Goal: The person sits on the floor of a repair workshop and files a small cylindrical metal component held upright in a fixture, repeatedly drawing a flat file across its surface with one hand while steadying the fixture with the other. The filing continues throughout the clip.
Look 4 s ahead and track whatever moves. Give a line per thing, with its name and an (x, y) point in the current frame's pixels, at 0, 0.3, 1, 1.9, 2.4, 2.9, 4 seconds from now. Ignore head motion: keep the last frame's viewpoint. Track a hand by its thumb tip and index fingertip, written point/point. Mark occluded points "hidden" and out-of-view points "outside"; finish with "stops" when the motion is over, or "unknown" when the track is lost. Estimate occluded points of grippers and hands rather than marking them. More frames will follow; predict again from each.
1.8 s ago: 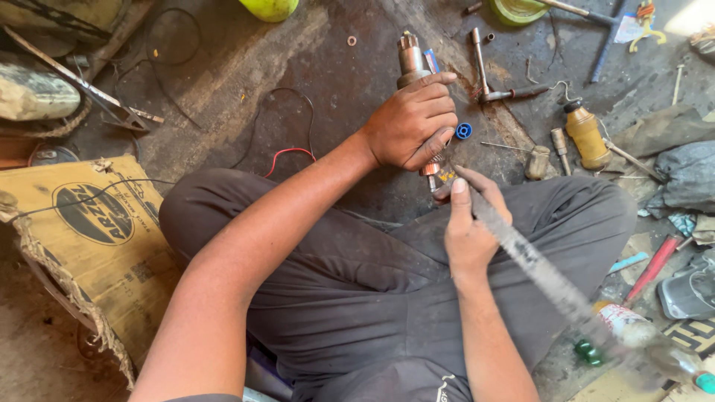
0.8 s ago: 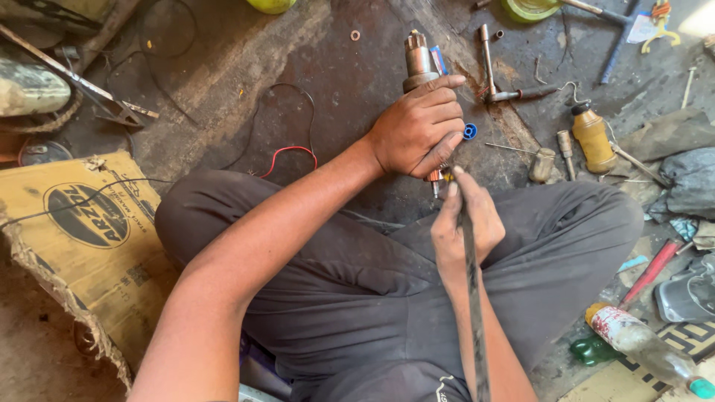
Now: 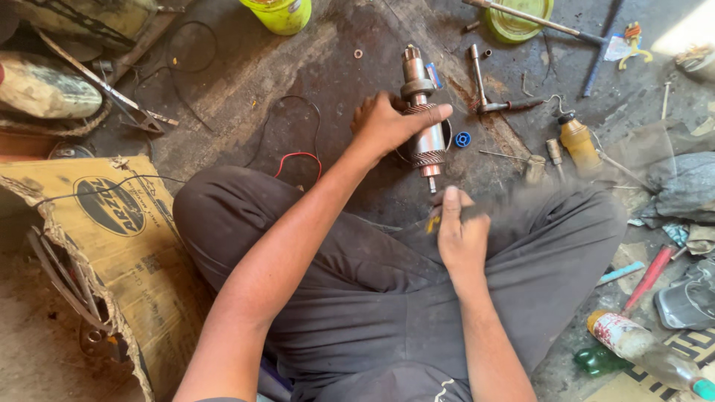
long flat metal saw blade: (536, 190) (485, 169) (588, 220) (522, 286) (479, 298) (456, 297) (486, 301)
cylindrical metal motor armature: (422, 119) (424, 121) (429, 121) (435, 122) stops
left hand: (442, 115)/(402, 118) (442, 117)/(402, 115) (453, 100)/(432, 88) (499, 112)/(498, 101) (505, 108)/(500, 97) (507, 106)/(501, 93) (512, 106)/(504, 100)
right hand: (450, 189)/(433, 200) (438, 181)/(421, 190) (504, 195)/(485, 187) (455, 187)/(463, 178) (449, 189)/(453, 185) (449, 192)/(448, 182) (451, 202)/(465, 197)

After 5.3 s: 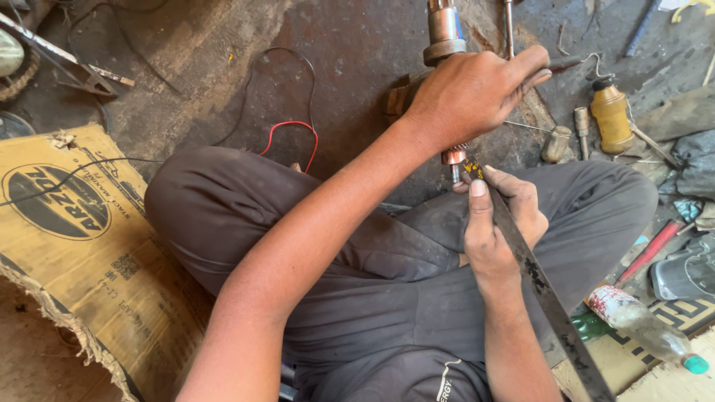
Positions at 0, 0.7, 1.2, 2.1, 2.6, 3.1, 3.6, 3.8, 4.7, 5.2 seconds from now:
long flat metal saw blade: (543, 286) (496, 293) (554, 285) (517, 285) (486, 262) (559, 291) (539, 282) (525, 286) (551, 283) (485, 287)
left hand: (543, 80)/(533, 64) (539, 75)/(534, 61) (538, 74)/(535, 55) (539, 68)/(535, 54) (532, 70)/(529, 57) (520, 93)/(511, 86) (515, 89)/(507, 84) (513, 88)/(504, 86) (504, 77)/(488, 83) (503, 79)/(491, 88)
right hand: (479, 180)/(490, 174) (469, 170)/(476, 169) (486, 177)/(506, 163) (476, 168)/(480, 155) (470, 165)/(481, 151) (479, 169)/(486, 157) (475, 166)/(479, 156) (472, 167)/(477, 157) (468, 161)/(479, 150) (462, 159)/(469, 151)

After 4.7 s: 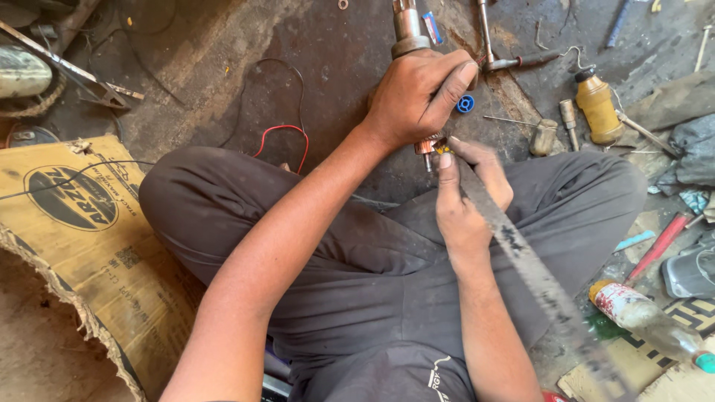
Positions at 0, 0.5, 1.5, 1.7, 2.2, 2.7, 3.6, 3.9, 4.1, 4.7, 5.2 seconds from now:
long flat metal saw blade: (533, 270) (468, 276) (477, 272) (476, 271) (477, 273) (474, 280) (475, 275) (575, 283) (590, 268) (529, 276) (508, 278)
left hand: (472, 70)/(461, 78) (471, 73)/(465, 83) (472, 69)/(467, 73) (471, 70)/(466, 70) (470, 69)/(463, 73) (468, 68)/(462, 75) (466, 71)/(459, 74) (468, 90)/(460, 89) (455, 125)/(454, 111) (475, 103)/(457, 98) (492, 92)/(463, 99)
right hand: (447, 154)/(457, 142) (441, 152)/(446, 144) (445, 154)/(451, 144) (446, 158)/(449, 145) (444, 157)/(450, 146) (443, 156)/(448, 146) (443, 154)/(446, 144) (464, 184)/(468, 174) (465, 178)/(472, 163) (451, 159)/(462, 146) (447, 153)/(455, 144)

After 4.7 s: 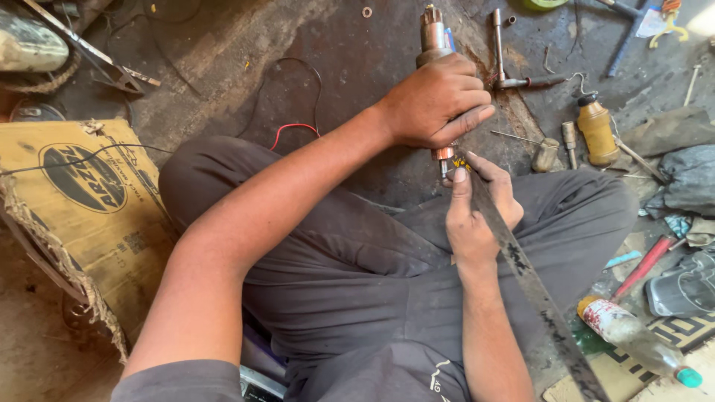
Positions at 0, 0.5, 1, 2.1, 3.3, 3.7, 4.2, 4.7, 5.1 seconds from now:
long flat metal saw blade: (532, 285) (511, 286) (468, 280) (470, 286) (460, 284) (543, 290) (545, 280) (501, 286) (483, 287)
left hand: (489, 117)/(471, 112) (506, 109)/(476, 113) (513, 96)/(484, 103) (511, 92)/(499, 95) (507, 93)/(497, 97) (499, 99)/(477, 109) (497, 95)/(481, 104) (490, 93)/(478, 103) (488, 86)/(475, 99)

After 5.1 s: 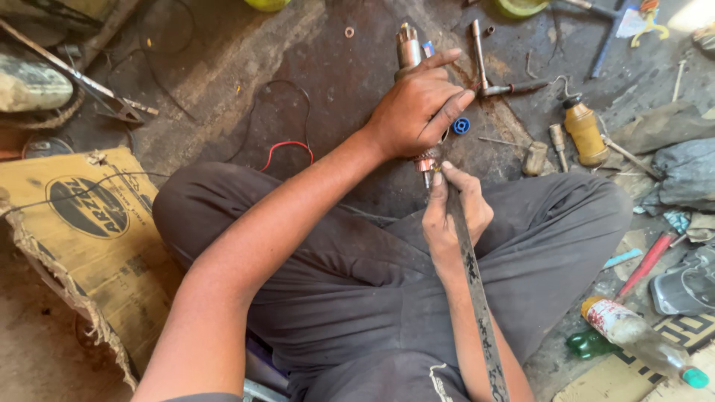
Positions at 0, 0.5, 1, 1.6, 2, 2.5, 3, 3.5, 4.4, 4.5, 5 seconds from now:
long flat metal saw blade: (477, 293) (478, 297) (485, 294) (471, 294) (571, 286) (536, 274) (516, 289) (499, 294) (560, 267) (561, 281) (513, 288)
left hand: (467, 97)/(458, 109) (468, 97)/(456, 108) (467, 98)/(456, 109) (461, 100)/(449, 112) (452, 111)/(444, 116) (448, 114)/(442, 115) (450, 116)/(442, 121) (443, 103)/(432, 115) (449, 145)/(447, 131) (454, 142)/(449, 130) (482, 120)/(457, 123)
right hand: (439, 170)/(447, 166) (439, 173)/(445, 165) (440, 172)/(446, 168) (434, 170)/(439, 164) (462, 188)/(469, 179) (443, 174)/(450, 169) (438, 173)/(446, 170) (428, 179)/(434, 176) (447, 184)/(444, 178) (456, 184)/(459, 173) (450, 181)/(458, 169)

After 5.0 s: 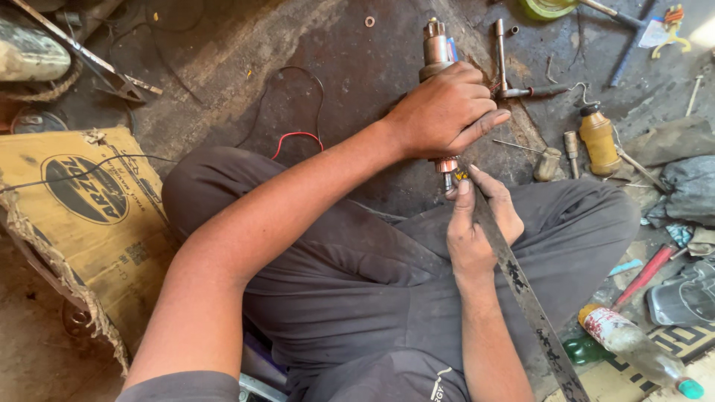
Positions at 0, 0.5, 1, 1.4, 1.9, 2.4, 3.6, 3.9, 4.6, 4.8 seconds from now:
long flat metal saw blade: (523, 293) (490, 292) (473, 293) (460, 289) (508, 295) (544, 288) (476, 285) (471, 287) (473, 290) (528, 301)
left hand: (502, 121)/(475, 122) (512, 117)/(484, 121) (517, 110)/(490, 114) (513, 106)/(487, 117) (511, 106)/(491, 114) (501, 110)/(481, 117) (496, 109)/(473, 121) (499, 112)/(477, 122) (497, 114)/(473, 122) (491, 117)/(470, 123)
right hand: (465, 181)/(473, 169) (462, 176)/(468, 166) (461, 175)/(466, 162) (458, 176)/(463, 165) (467, 188)/(471, 177) (469, 172)/(475, 166) (457, 179)/(463, 171) (457, 176)/(464, 169) (458, 180)/(464, 169) (479, 191)/(488, 183)

